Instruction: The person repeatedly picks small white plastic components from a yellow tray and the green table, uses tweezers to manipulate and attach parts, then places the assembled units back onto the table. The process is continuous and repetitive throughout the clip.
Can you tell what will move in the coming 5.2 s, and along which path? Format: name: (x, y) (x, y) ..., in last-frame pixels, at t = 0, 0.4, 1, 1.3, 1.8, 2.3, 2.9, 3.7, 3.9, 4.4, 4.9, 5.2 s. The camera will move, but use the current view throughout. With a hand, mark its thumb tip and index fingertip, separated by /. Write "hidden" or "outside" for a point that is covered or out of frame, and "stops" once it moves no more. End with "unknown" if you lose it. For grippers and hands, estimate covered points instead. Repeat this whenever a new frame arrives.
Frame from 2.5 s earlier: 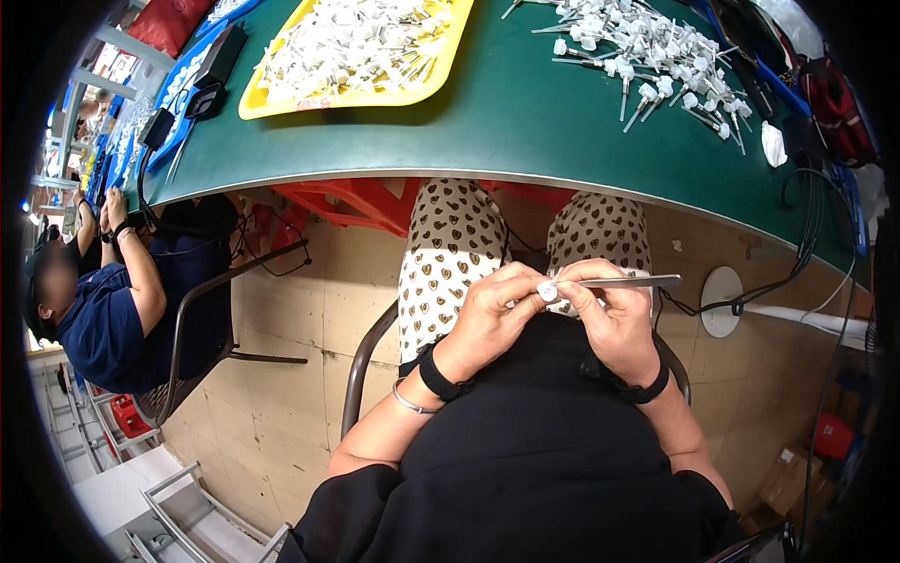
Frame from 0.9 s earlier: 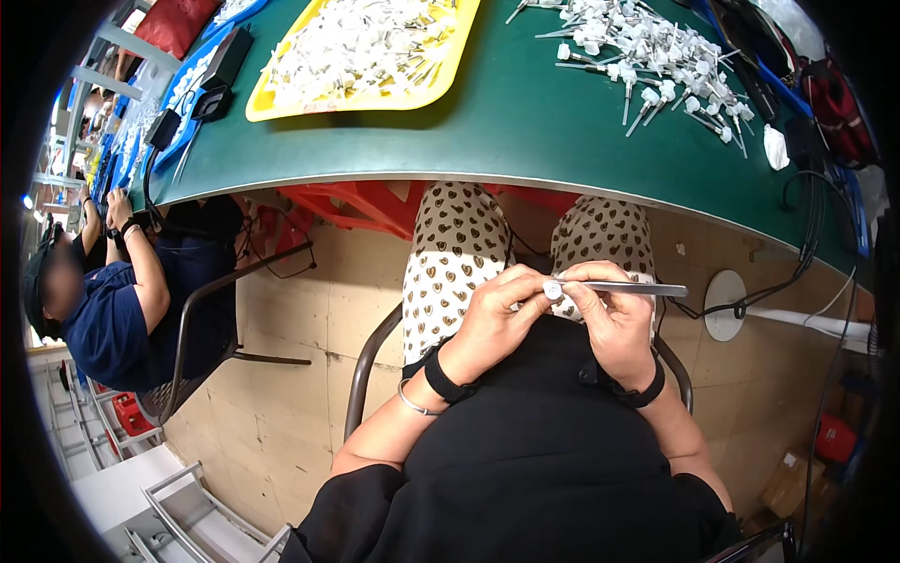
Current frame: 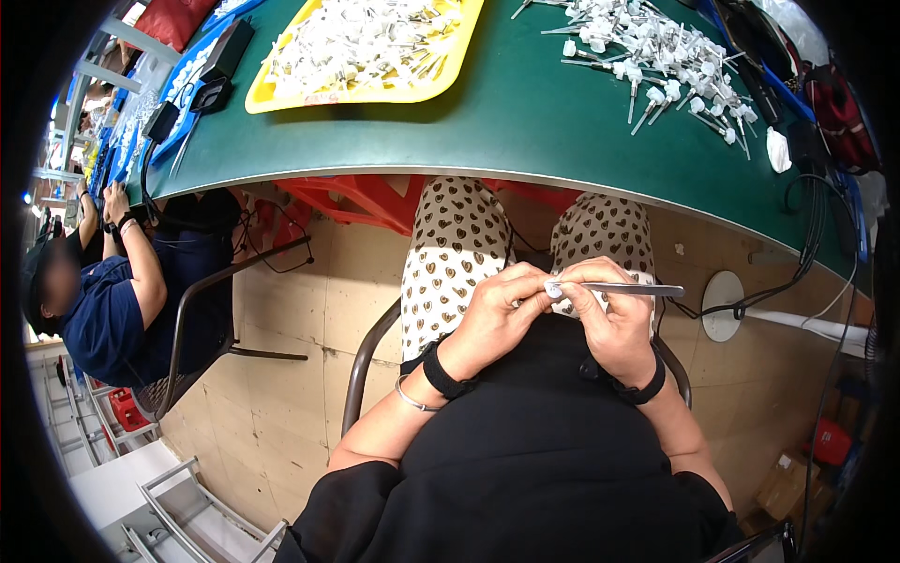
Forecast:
metal tweezers: (623, 289) (614, 294) (626, 288) (622, 289) (622, 291) (624, 289) (623, 287) (623, 290) (618, 301) (627, 289) (627, 283) (636, 275)
right hand: (565, 284)/(564, 280) (560, 287)/(562, 284) (568, 286)/(566, 275) (566, 285)/(564, 274) (565, 287)/(565, 277) (568, 285)/(566, 277) (569, 282)/(566, 274) (569, 282)/(568, 276) (565, 285)/(565, 279) (573, 284)/(574, 273) (575, 280)/(575, 269) (590, 274)/(589, 260)

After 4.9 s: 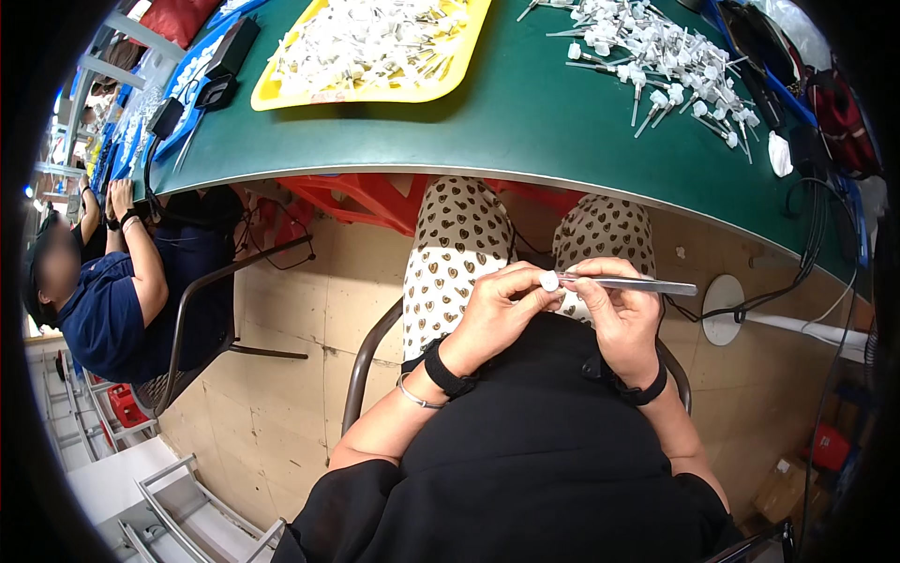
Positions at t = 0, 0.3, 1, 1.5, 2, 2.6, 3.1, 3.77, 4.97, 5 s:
metal tweezers: (629, 284) (638, 277) (673, 273) (677, 270) (681, 272) (654, 285) (646, 288) stops
white plastic pump part: hidden hidden hidden hidden (602, 90) (570, 276) (570, 278) (569, 283) stops
left hand: (554, 291)/(559, 284) (553, 287)/(558, 278) (574, 62)/(564, 20) (603, 75)/(601, 71) (605, 111)/(607, 106) (566, 283)/(565, 274) (561, 289)/(567, 275) stops
right hand: (577, 281)/(577, 271) (592, 275)/(591, 262) (631, 262)/(628, 251) (635, 262)/(633, 249) (646, 262)/(639, 252) (603, 281)/(605, 265) (590, 281)/(593, 268) stops

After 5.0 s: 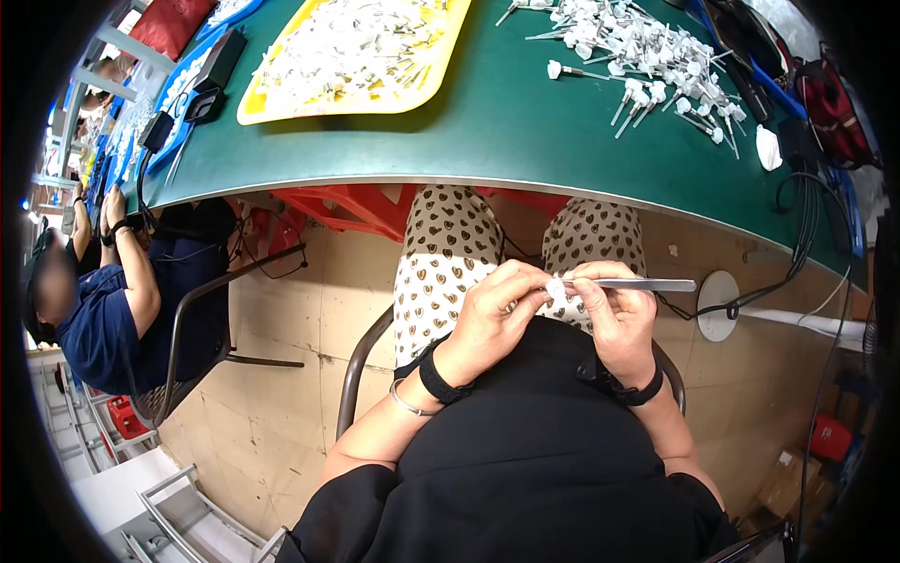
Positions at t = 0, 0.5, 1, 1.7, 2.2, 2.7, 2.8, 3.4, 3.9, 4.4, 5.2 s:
metal tweezers: (630, 284) (623, 302) (628, 288) (630, 285) (628, 291) (628, 292) (627, 292) (625, 290) (625, 290) (613, 306) (654, 271)
white plastic pump part: (555, 289) (554, 289) (555, 288) (556, 289) (556, 289) (556, 286) (555, 286) (554, 287) (554, 287) (551, 290) (358, 20)
left hand: (545, 294)/(552, 282) (546, 296)/(551, 282) (545, 295)/(552, 282) (545, 297)/(552, 283) (546, 295)/(554, 282) (546, 294)/(551, 280) (545, 294)/(551, 280) (546, 294)/(550, 281) (547, 297)/(551, 284) (546, 300)/(554, 285) (388, 38)/(354, 5)
right hand: (577, 281)/(575, 276) (570, 287)/(569, 282) (576, 286)/(573, 276) (580, 282)/(574, 278) (573, 285)/(571, 283) (571, 287)/(572, 276) (571, 287)/(571, 277) (570, 284)/(569, 276) (568, 285)/(568, 282) (560, 294)/(562, 287) (616, 267)/(610, 257)

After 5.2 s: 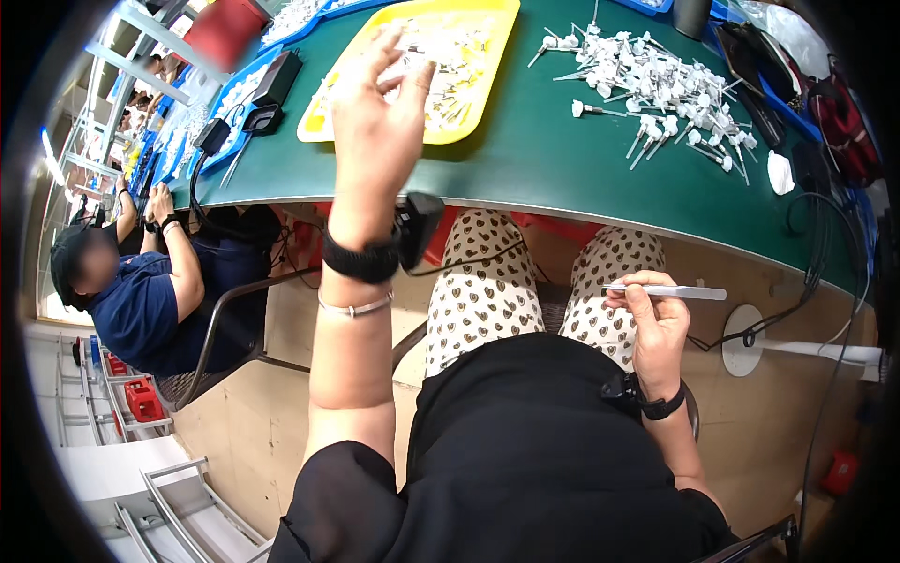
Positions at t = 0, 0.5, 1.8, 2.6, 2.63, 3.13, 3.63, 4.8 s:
metal tweezers: (665, 291) (670, 295) (648, 308) (644, 309) (645, 310) (644, 311) (657, 301) (662, 289)
white plastic pump part: (579, 108) hidden (579, 303) (578, 307) (578, 307) (578, 308) (591, 302) (592, 288)
left hand: (437, 80)/(408, 48) (570, 119)/(585, 110) (579, 309)/(582, 303) (578, 312)/(579, 304) (578, 312)/(579, 304) (575, 314)/(582, 303) (587, 307)/(592, 300) (589, 299)/(588, 288)
right hand: (631, 287)/(626, 278) (625, 289)/(624, 281) (598, 304)/(599, 291) (596, 303)/(595, 295) (596, 303)/(595, 295) (596, 302)/(594, 301) (616, 297)/(611, 292) (630, 286)/(624, 277)

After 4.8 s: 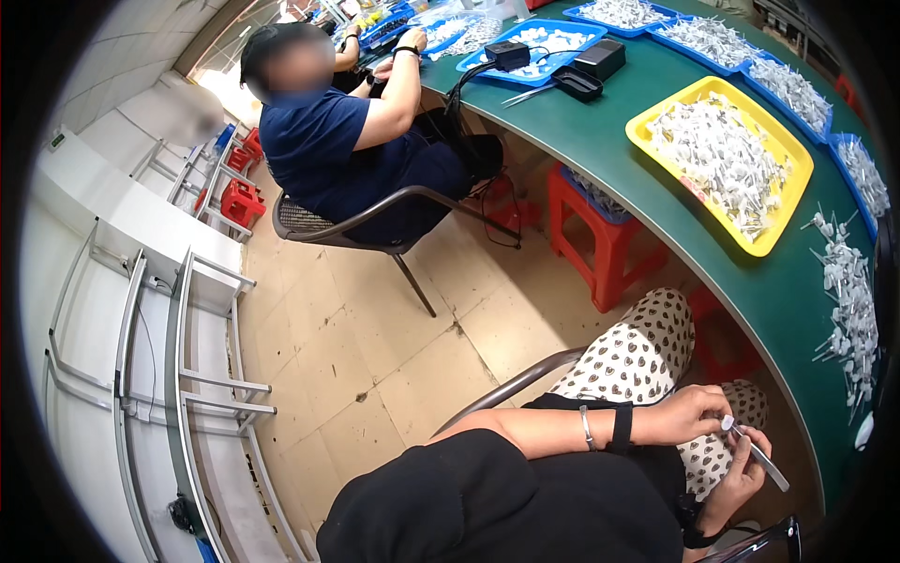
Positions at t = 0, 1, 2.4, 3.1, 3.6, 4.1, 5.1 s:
metal tweezers: (761, 457) (749, 464) stops
white plastic pump part: (727, 422) (711, 423) stops
left hand: (718, 428)/(723, 420) (708, 426)/(716, 422) (705, 430)/(712, 425) stops
right hand: (746, 440)/(747, 430) (727, 438)/(734, 430) (725, 433)/(727, 429) stops

